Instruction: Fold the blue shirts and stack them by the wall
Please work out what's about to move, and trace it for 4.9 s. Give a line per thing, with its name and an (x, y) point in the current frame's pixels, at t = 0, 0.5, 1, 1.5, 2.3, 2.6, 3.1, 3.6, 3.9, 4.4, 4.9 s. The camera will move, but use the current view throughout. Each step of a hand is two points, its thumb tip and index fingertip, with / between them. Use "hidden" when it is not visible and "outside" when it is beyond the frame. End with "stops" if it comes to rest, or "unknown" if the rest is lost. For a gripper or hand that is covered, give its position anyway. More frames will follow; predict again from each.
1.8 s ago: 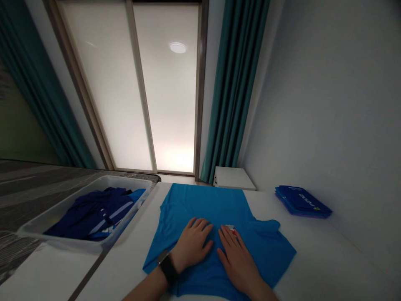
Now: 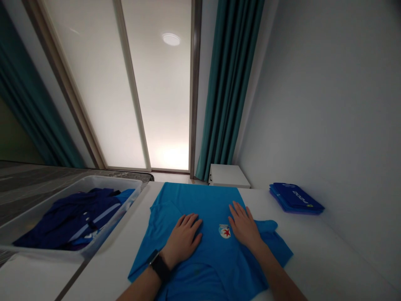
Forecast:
left hand: (201, 234)/(204, 221) (201, 234)/(204, 221) (227, 243)/(230, 231) (252, 252)/(252, 247) (236, 222)/(239, 219) (239, 228)/(241, 224) (247, 250)/(251, 235) (247, 246)/(247, 243) (230, 227)/(231, 229) (220, 226)/(217, 229) (218, 225)/(217, 228)
right hand: (231, 216)/(231, 205) (221, 224)/(218, 212) (237, 241)/(230, 228) (278, 245)/(271, 239) (251, 246)/(242, 240) (258, 250)/(248, 247) (268, 230)/(262, 217) (261, 218)/(257, 215) (249, 208)/(245, 205) (243, 208)/(239, 202) (239, 209)/(239, 209)

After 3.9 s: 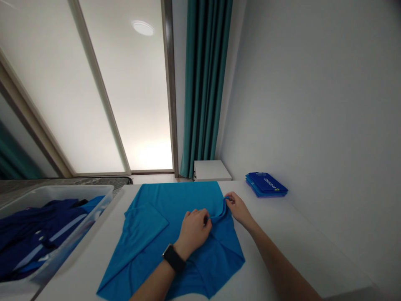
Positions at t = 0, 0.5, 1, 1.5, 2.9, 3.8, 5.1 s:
left hand: (208, 220)/(209, 222) (199, 221)/(197, 224) (197, 220)/(196, 223) (194, 225)/(200, 216) (206, 197)/(212, 196) (209, 197)/(211, 194) (208, 196)/(207, 199)
right hand: (226, 199)/(223, 198) (222, 200)/(218, 195) (218, 201)/(218, 202) (219, 199)/(215, 198) (221, 204)/(221, 206) (223, 205)/(219, 203) (228, 199)/(224, 200)

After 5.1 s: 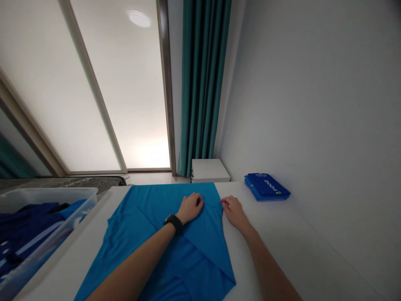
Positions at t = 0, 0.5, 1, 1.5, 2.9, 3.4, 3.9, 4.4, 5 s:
left hand: (202, 200)/(202, 202) (202, 199)/(205, 198) (206, 202)/(205, 204) (205, 205)/(206, 203) (186, 219)/(191, 212) (186, 233)/(192, 223) (198, 263)/(204, 236) (198, 268)/(204, 240) (198, 267)/(203, 240)
right hand: (224, 202)/(220, 204) (220, 206)/(221, 209) (229, 208)/(219, 207) (219, 208)/(219, 208) (215, 207)/(214, 206) (217, 210)/(215, 206) (215, 208)/(211, 205) (203, 200)/(204, 200) (207, 198)/(206, 197)

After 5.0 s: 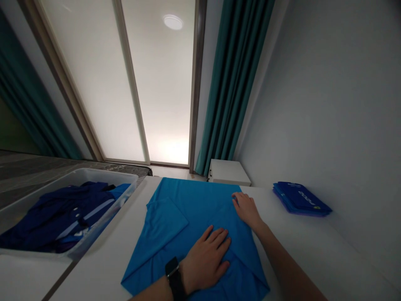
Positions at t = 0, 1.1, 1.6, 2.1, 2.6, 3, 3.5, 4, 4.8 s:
left hand: (230, 266)/(234, 241) (209, 224)/(212, 226) (206, 222)/(209, 225) (218, 237)/(225, 228) (265, 275)/(257, 268) (271, 289)/(263, 280) (271, 291)/(264, 287) (246, 237)/(243, 218) (237, 237)/(233, 217)
right hand: (235, 200)/(232, 199) (268, 285)/(260, 284) (266, 289)/(258, 291) (257, 237)/(247, 226) (251, 209)/(245, 209) (247, 211)/(245, 212) (249, 209)/(246, 211) (252, 213)/(242, 209) (239, 228)/(237, 213)

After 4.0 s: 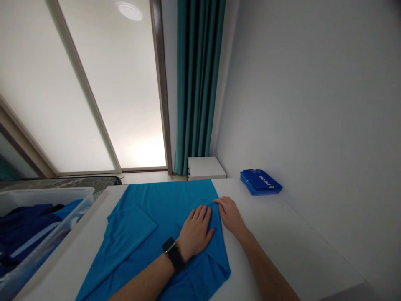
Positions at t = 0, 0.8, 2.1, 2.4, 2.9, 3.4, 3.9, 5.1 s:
left hand: (214, 227)/(212, 210) (207, 229)/(204, 211) (151, 235)/(156, 217) (151, 234)/(155, 216) (151, 234)/(155, 217) (216, 259)/(219, 233) (227, 258)/(223, 231) (229, 270)/(223, 234)
right hand: (219, 204)/(212, 202) (209, 220)/(208, 206) (180, 241)/(179, 222) (197, 233)/(192, 220) (198, 239)/(194, 222) (225, 254)/(218, 239) (238, 270)/(226, 270) (244, 281)/(229, 281)

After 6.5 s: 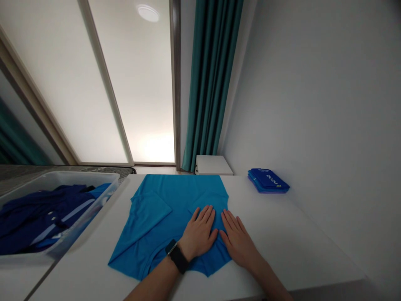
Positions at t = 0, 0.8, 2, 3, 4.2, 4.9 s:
left hand: (218, 230)/(217, 212) (168, 244)/(174, 223) (175, 264)/(179, 232) (147, 282)/(151, 282) (148, 282)/(147, 287) (151, 272)/(159, 264)
right hand: (218, 231)/(219, 214) (188, 244)/(188, 222) (185, 261)/(180, 237) (212, 277)/(208, 274) (214, 269)/(206, 267) (205, 265)/(199, 250)

